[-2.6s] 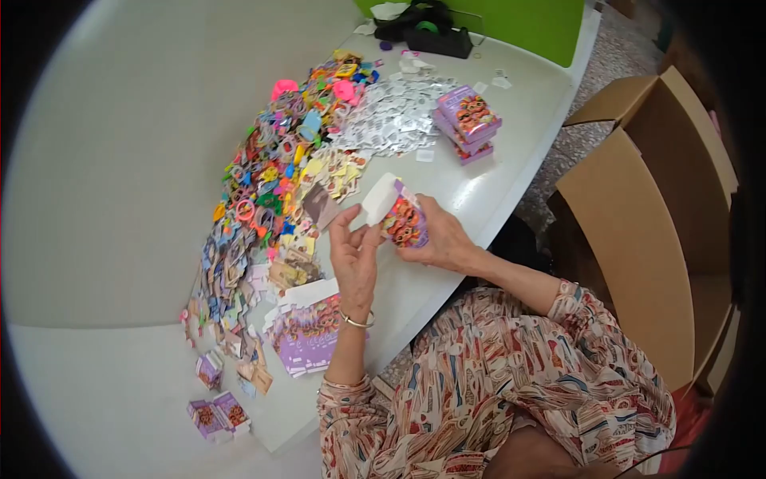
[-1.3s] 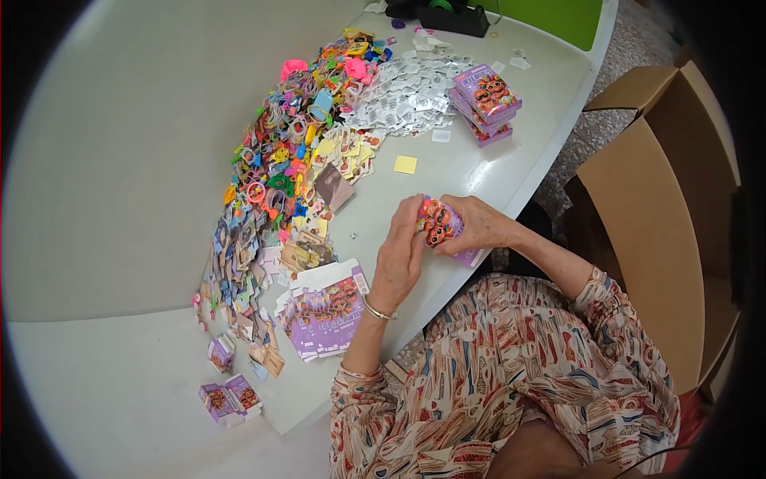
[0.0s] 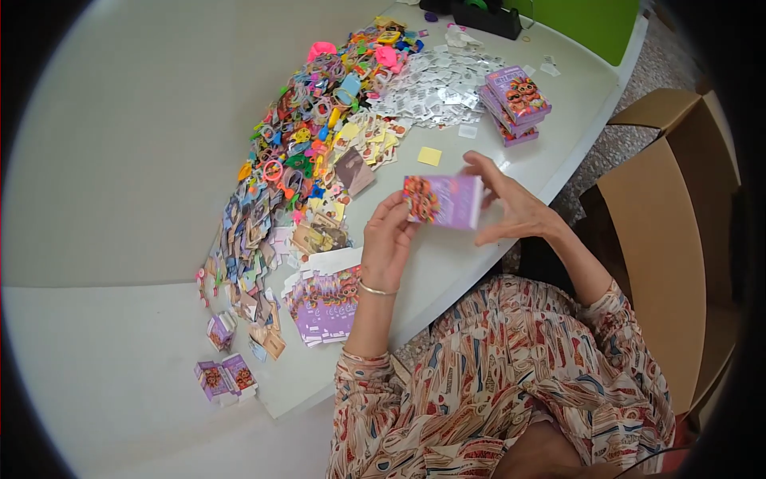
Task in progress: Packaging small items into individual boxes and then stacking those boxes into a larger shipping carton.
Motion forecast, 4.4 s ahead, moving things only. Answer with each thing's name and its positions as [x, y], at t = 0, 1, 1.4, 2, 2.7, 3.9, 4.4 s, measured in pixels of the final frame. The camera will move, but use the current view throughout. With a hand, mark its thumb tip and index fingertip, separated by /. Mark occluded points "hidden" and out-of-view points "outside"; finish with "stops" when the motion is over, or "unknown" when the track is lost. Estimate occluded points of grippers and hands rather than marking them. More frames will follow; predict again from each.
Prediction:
purple cartoon box: [443, 201] [448, 187] [454, 189] [488, 184] [494, 189] [485, 180] [469, 182]
dark photo card: [354, 171] [385, 162] [409, 168] [481, 179] [487, 187] [473, 171] hidden
yellow square sticker: [429, 156] [429, 156] [429, 156] [428, 156] hidden [431, 120] [463, 157]
small silver packet: [467, 131] [467, 131] [467, 131] [467, 131] [469, 124] hidden [465, 148]
left hand: [404, 204]/[405, 190] [358, 168]/[354, 156] [385, 181]/[378, 164] [430, 160]/[421, 147] [470, 128]/[465, 120] [442, 124]/[438, 112] [453, 164]/[454, 148]
right hand: [473, 244]/[468, 156] [449, 217]/[463, 172] [455, 218]/[471, 174] [485, 214]/[507, 174] [487, 217]/[509, 175] [480, 211]/[506, 167] [468, 213]/[487, 161]

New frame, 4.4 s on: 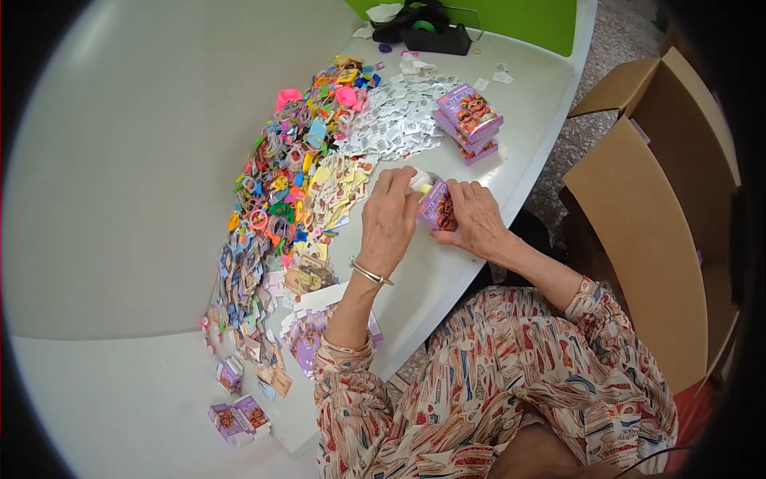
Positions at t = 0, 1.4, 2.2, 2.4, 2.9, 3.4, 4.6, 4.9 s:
purple cartoon box: [437, 206] [414, 225] [412, 224] [404, 227] stops
dark photo card: hidden [408, 218] [404, 218] [392, 220] stops
small pink toy: hidden hidden [310, 197] [368, 218] hidden hidden hidden hidden
small blue and yellow toy: hidden [300, 235] [300, 235] [300, 235] [300, 235] [313, 232] [385, 235] [386, 235]
left hand: [414, 193]/[413, 178] [302, 214]/[289, 212] [301, 191]/[306, 189] [361, 214]/[361, 207] [353, 214]/[358, 204] [325, 231]/[322, 227] [365, 232]/[362, 224] [378, 239]/[371, 228]
right hand: [441, 235]/[450, 183] [417, 253]/[419, 204] [416, 252]/[420, 203] [408, 255]/[412, 205] [415, 253]/[417, 207] [413, 254]/[417, 207] [411, 256]/[414, 207] [411, 257]/[410, 197]

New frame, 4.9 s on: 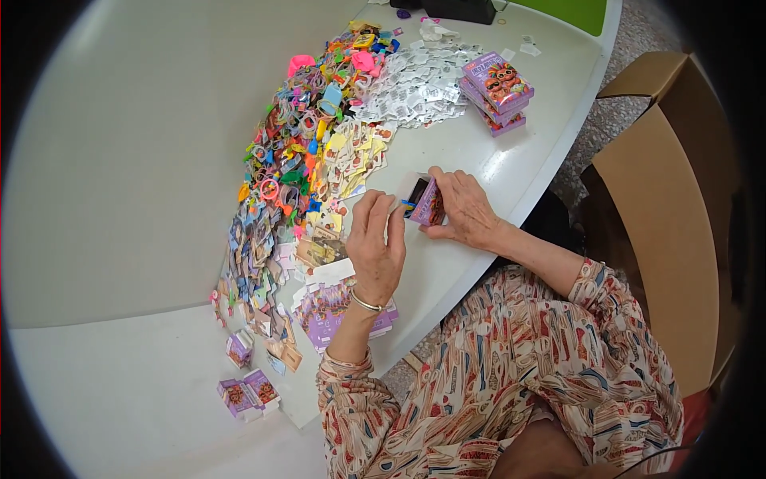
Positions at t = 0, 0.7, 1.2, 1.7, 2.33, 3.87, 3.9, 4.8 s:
purple cartoon box: [426, 201] [424, 204] [419, 206] [423, 199] [428, 198] [451, 184] [451, 171] [455, 119]
purple cartoon box: [354, 301] [354, 301] [354, 301] [354, 301] [354, 301] [354, 301] [354, 301] [401, 239]
left hand: [398, 211]/[392, 200] [404, 198]/[396, 183] [412, 207]/[409, 195] [417, 205]/[411, 189] [422, 209]/[418, 193] [414, 226]/[395, 201] [408, 227]/[385, 203] [393, 222]/[386, 229]
right hand: [431, 231]/[432, 168] [431, 228]/[428, 170] [434, 229]/[414, 178] [429, 223]/[424, 167] [429, 228]/[429, 163] [454, 180]/[436, 162] [456, 170]/[438, 152] [410, 274]/[416, 202]

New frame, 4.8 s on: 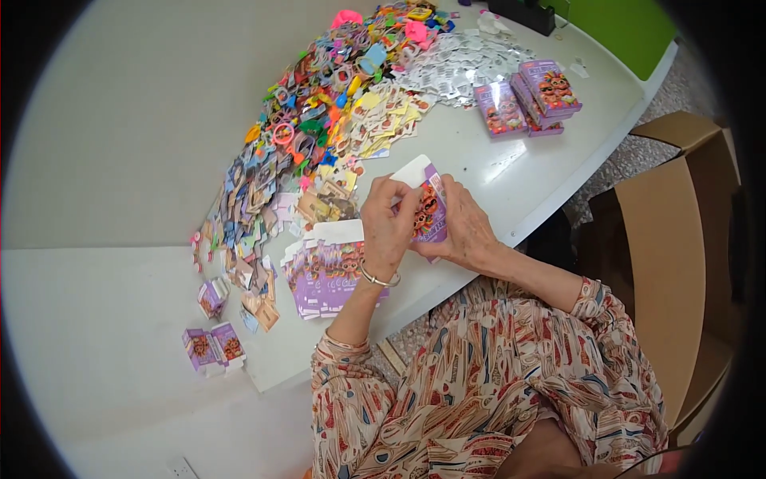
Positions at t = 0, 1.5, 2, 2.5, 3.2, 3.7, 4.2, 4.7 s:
purple cartoon box: [425, 208] [467, 220] [468, 227] [470, 232] [465, 187] [435, 188] [431, 185] [440, 196]
yellow figure picture card: [326, 207] [326, 207] [326, 207] [326, 207] [326, 207] [309, 190] [344, 166] [389, 179]
tan printed card: hidden hidden hidden hidden hidden [315, 207] [342, 203] [369, 212]
left hand: [418, 190]/[408, 196] [454, 233]/[435, 181] [436, 212]/[439, 201] [439, 232]/[446, 205] [384, 198]/[366, 177] [292, 198]/[284, 196] [315, 176]/[317, 187] [360, 180]/[349, 190]
right hand: [418, 249]/[443, 177] [461, 243]/[453, 214] [461, 252]/[454, 220] [462, 255]/[455, 224] [451, 219]/[463, 166] [437, 220]/[450, 174] [444, 215]/[452, 169] [452, 226]/[455, 179]

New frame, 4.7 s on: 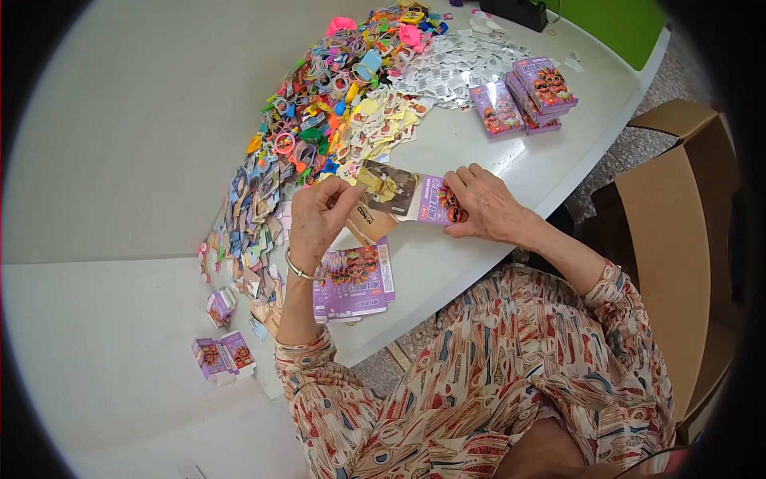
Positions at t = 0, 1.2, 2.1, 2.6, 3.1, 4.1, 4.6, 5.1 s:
purple cartoon box: [439, 201] [454, 156] [467, 151] stops
purple cartoon box: [357, 271] [356, 269] [358, 270] [426, 227] [448, 226] [477, 244] [480, 248] [478, 251]
tan printed card: [370, 220] [441, 170] stops
left hand: [359, 189]/[349, 200] [367, 274]/[360, 235] [376, 289]/[368, 258] [418, 207]/[409, 206] [420, 229]/[413, 207] [449, 244]/[437, 200] [444, 229]/[443, 215] [438, 245]/[439, 221]
right hand: [454, 230]/[453, 183] [464, 182]/[482, 123] [422, 274]/[425, 243] [418, 264]/[440, 190] [442, 251]/[448, 210] [463, 220]/[464, 228] [466, 223]/[462, 223] [463, 229]/[463, 228]

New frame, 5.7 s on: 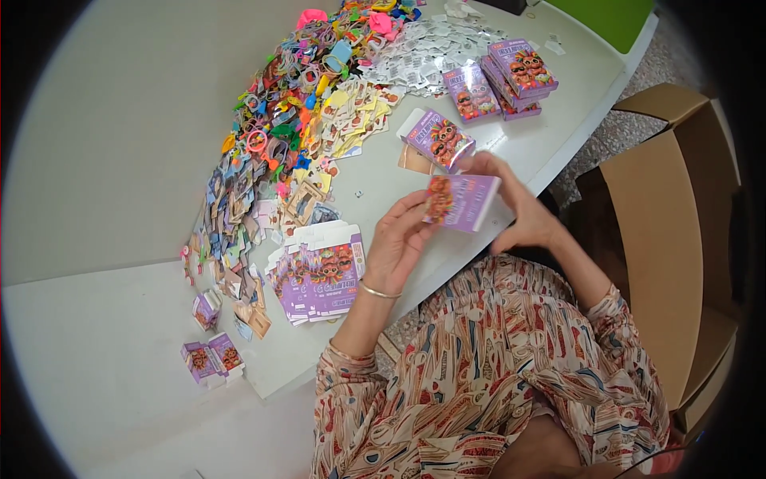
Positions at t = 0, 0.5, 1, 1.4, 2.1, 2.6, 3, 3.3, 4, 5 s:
purple cartoon box: [461, 202] [470, 186] [464, 150] [463, 151] [471, 168] [467, 174] [459, 181] [455, 171] [463, 178] [450, 163]
tan printed card: [415, 159] [417, 156] [418, 149] [396, 165] [398, 169] [415, 175] [429, 175] [439, 176] [458, 177] [443, 153]
left hand: [422, 206]/[429, 192] [432, 167]/[403, 150] [431, 159]/[403, 140] [402, 176]/[376, 161] [411, 182]/[376, 169] [396, 165]/[399, 155] [411, 158]/[403, 141] [334, 143]/[333, 140] [393, 102]/[389, 99] [414, 80]/[409, 75]
right hand: [487, 252]/[474, 154] [471, 218]/[487, 162] [462, 188]/[479, 142] [462, 187]/[479, 142] [477, 200]/[492, 150] [478, 207]/[483, 148] [465, 211]/[472, 156] [460, 206]/[474, 151] [458, 213]/[476, 154] [446, 193]/[471, 149]

